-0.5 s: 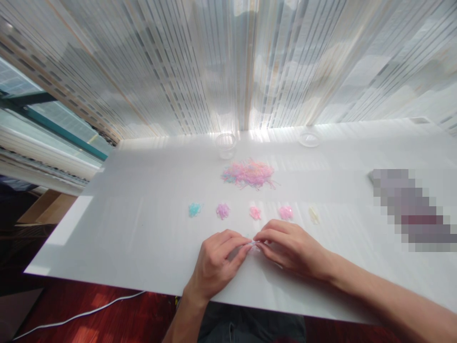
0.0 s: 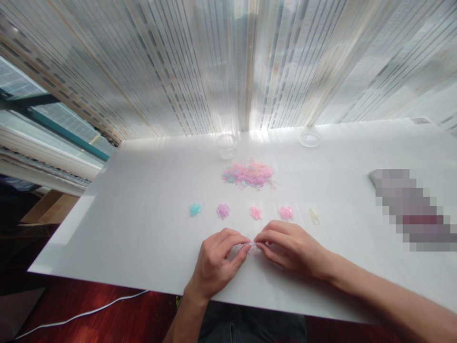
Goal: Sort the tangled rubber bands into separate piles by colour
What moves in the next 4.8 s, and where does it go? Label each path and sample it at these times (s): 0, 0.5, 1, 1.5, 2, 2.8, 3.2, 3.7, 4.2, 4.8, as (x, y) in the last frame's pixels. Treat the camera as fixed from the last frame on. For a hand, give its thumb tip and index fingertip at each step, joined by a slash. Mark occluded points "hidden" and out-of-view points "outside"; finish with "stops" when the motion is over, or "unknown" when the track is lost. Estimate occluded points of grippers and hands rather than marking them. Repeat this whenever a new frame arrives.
teal rubber band: hidden hidden hidden (249, 247) (187, 210) (189, 208) (190, 209) hidden hidden hidden
left hand: (247, 245)/(250, 244) (247, 245)/(249, 247) (247, 246)/(250, 248) (247, 248)/(250, 250) (181, 210)/(182, 212) (184, 214)/(186, 209) (185, 215)/(188, 209) (186, 218)/(187, 206) (194, 222)/(196, 211) (238, 238)/(242, 239)

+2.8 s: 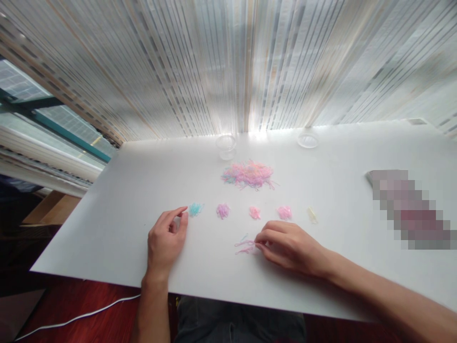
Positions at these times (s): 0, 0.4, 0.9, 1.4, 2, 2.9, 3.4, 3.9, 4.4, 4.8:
teal rubber band: (244, 237) (244, 237) (244, 237) (244, 237) hidden hidden hidden hidden hidden (252, 242)
left hand: (185, 213)/(187, 209) (185, 215)/(189, 210) (186, 218)/(188, 206) (194, 221)/(196, 211) (237, 238)/(242, 239) (248, 247)/(252, 247) stops

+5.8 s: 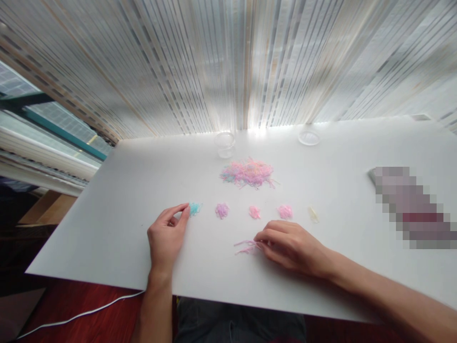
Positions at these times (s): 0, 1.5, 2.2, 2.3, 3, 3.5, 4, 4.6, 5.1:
pink rubber band: hidden hidden hidden hidden hidden hidden hidden (254, 250) (288, 217)
left hand: (188, 208)/(187, 205) (232, 242)/(237, 239) (235, 247)/(241, 246) (235, 247)/(240, 246) (237, 257)/(244, 254) (237, 257)/(243, 256) (239, 260)/(243, 259) (237, 255)/(240, 258) (236, 254)/(239, 257)
right hand: (263, 241)/(257, 246) (266, 245)/(262, 245) (258, 255)/(254, 256) (257, 254)/(254, 257) (254, 259)/(250, 262) (254, 261)/(251, 263) (253, 262)/(249, 261) (261, 256)/(257, 259) (292, 218)/(291, 220)

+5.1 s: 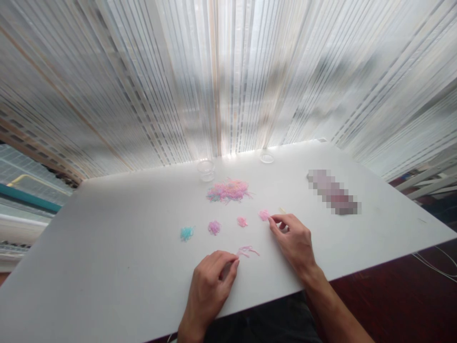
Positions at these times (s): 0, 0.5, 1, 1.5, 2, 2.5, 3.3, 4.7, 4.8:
right hand: (271, 217)/(270, 220) (270, 212)/(270, 216) (272, 226)/(269, 227) (250, 254)/(243, 252) (247, 255)/(241, 256) (247, 256)/(240, 255) (248, 253)/(239, 247) (256, 239)/(253, 241) (258, 238)/(255, 239)

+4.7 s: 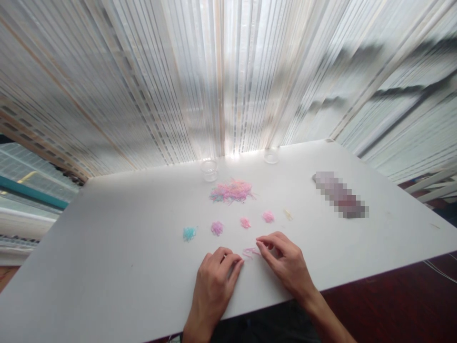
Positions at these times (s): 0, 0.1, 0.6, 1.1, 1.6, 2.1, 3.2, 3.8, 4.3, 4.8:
pink rubber band: (256, 243) (257, 243) (272, 218) (271, 219) (269, 218) hidden hidden hidden hidden hidden
right hand: (259, 242)/(255, 244) (261, 241)/(258, 242) (276, 217)/(275, 219) (273, 218)/(274, 221) (271, 216)/(273, 219) (274, 221)/(273, 222) (252, 257)/(247, 257) (251, 258)/(246, 259) (251, 260)/(247, 263) (252, 258)/(247, 259)

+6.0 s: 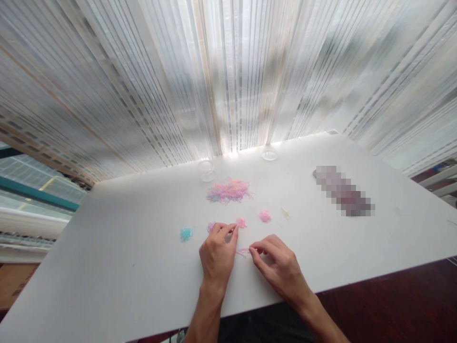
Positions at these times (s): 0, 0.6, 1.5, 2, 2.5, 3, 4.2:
purple rubber band: (238, 226) (210, 230) hidden hidden hidden hidden hidden
purple rubber band: hidden hidden hidden hidden (237, 250) (204, 229) (207, 230)
left hand: (233, 228)/(237, 228) (206, 234)/(207, 231) (233, 255)/(236, 247) (234, 252)/(238, 254) (231, 250)/(235, 249) (198, 231)/(200, 230) (201, 233)/(202, 232)

